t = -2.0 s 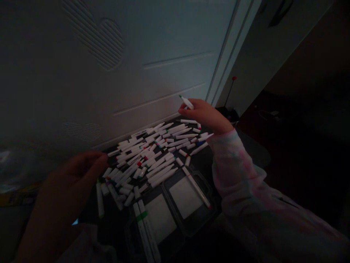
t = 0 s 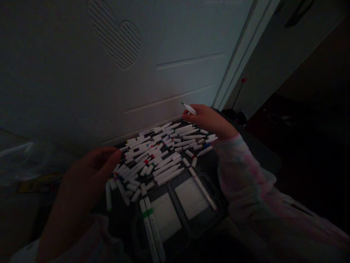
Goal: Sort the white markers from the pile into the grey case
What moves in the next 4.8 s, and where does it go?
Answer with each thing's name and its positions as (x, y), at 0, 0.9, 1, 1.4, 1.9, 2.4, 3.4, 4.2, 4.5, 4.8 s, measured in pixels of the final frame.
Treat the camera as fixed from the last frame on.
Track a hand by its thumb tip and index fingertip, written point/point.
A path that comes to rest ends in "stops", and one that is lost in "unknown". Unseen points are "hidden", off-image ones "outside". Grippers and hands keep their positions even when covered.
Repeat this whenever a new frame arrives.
left hand: (120, 154)/(120, 156) (119, 154)/(120, 156) (119, 154)/(120, 156) (120, 154)/(121, 156) (121, 154)/(122, 155) (156, 167)/(156, 166) (163, 173)/(167, 169) (116, 166)/(118, 163) (109, 170)/(111, 166) (116, 169)/(117, 165)
right hand: (184, 117)/(185, 120) (183, 118)/(185, 120) (183, 118)/(185, 121) (182, 118)/(184, 121) (182, 119)/(183, 122) (181, 120)/(182, 122) (181, 120)/(183, 122) (180, 121)/(183, 124) (179, 122)/(181, 125) (178, 123)/(182, 126)

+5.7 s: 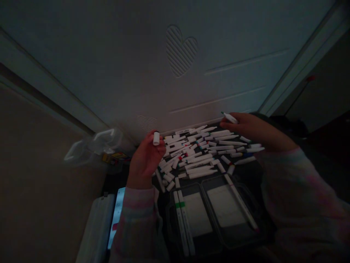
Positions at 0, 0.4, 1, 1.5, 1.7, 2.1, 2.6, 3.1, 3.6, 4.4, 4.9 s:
white marker cap: (156, 138) (166, 149) hidden hidden hidden hidden hidden hidden hidden hidden hidden
left hand: (156, 137)/(156, 133) (169, 151)/(171, 144) (166, 159)/(171, 158) (176, 163)/(177, 162) (176, 165)/(179, 161) (176, 165)/(180, 165) (175, 166)/(178, 166) (180, 157)/(180, 151) (177, 150)/(179, 146) (178, 159)/(178, 159) (180, 161)/(182, 160)

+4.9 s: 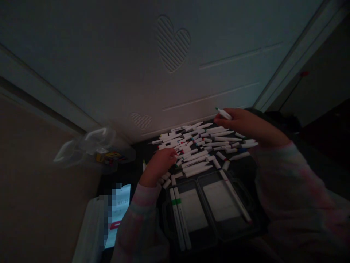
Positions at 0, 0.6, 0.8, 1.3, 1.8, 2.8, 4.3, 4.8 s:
white marker with green tip: (226, 115) (226, 115) (225, 115) (226, 115) (225, 115) (224, 115) (238, 134) (234, 138)
left hand: (175, 158)/(178, 157) (182, 158)/(181, 158) (189, 160)/(188, 158) (181, 153)/(184, 153) (181, 153)/(183, 151) (183, 149)/(185, 145) (146, 167)/(147, 162) (154, 166)/(154, 163)
right hand: (214, 121)/(217, 125) (214, 121)/(216, 125) (214, 121)/(217, 124) (215, 121)/(218, 124) (215, 121)/(216, 124) (213, 121)/(215, 123) (223, 132)/(222, 135) (222, 133)/(223, 138)

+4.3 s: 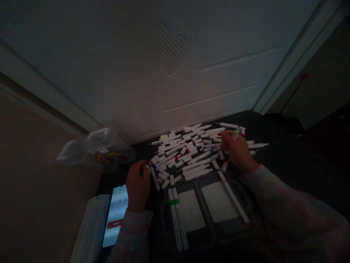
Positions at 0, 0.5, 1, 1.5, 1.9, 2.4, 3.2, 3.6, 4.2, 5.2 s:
white marker with green tip: (236, 135) (232, 139) (230, 147) (230, 147) (229, 146) (231, 145) (248, 130) (242, 131) (260, 129) (248, 131)
left hand: (145, 167)/(147, 162) (154, 166)/(153, 163) (156, 169)/(157, 164) (161, 170)/(163, 167) (161, 170)/(163, 166) (161, 170)/(163, 166) (160, 170)/(160, 166) stops
right hand: (221, 133)/(220, 137) (220, 134)/(222, 139) (221, 135)/(223, 139) (221, 136)/(224, 139) (221, 135)/(224, 138) (222, 133)/(227, 139) (243, 133)/(242, 136) (237, 134)/(239, 137) (255, 121)/(253, 125) (240, 135)/(241, 138)

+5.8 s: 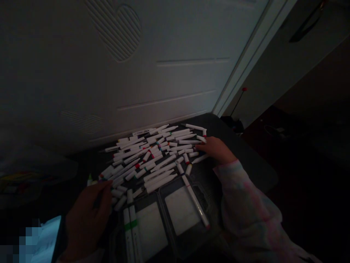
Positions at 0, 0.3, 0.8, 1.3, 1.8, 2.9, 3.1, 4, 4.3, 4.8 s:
white marker with green tip: (203, 140) (203, 139) (210, 133) (213, 138) (200, 138) (185, 155) (193, 147) (198, 148) stops
white cap with blue end: hidden hidden (186, 158) (186, 158) (186, 158) (178, 159) (181, 153) (190, 148) (191, 144) (191, 142)
right hand: (197, 147)/(199, 148) (197, 147)/(198, 148) (197, 136)/(199, 140) (208, 132)/(206, 131) (195, 141)/(196, 145) (180, 161)/(179, 161) (181, 155)/(182, 154) (194, 148)/(191, 147) (194, 143)/(193, 146) (195, 141)/(192, 143)

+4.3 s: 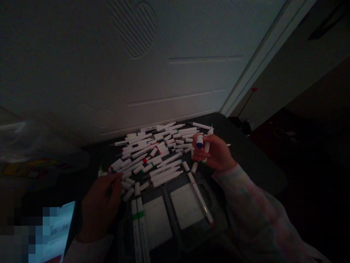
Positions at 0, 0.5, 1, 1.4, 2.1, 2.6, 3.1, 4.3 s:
white marker with green tip: (208, 145) (208, 145) (209, 144) (209, 143) (209, 143) (209, 143) (208, 144) (191, 148)
white cap with blue end: (200, 141) (200, 139) (201, 138) (202, 137) (201, 137) (204, 138) (203, 138) (185, 151)
right hand: (202, 140)/(201, 143) (203, 139)/(201, 141) (204, 139)/(198, 135) (206, 137)/(201, 136) (205, 138)/(201, 136) (205, 133)/(204, 139) (202, 134)/(202, 141) (184, 151)/(185, 152)

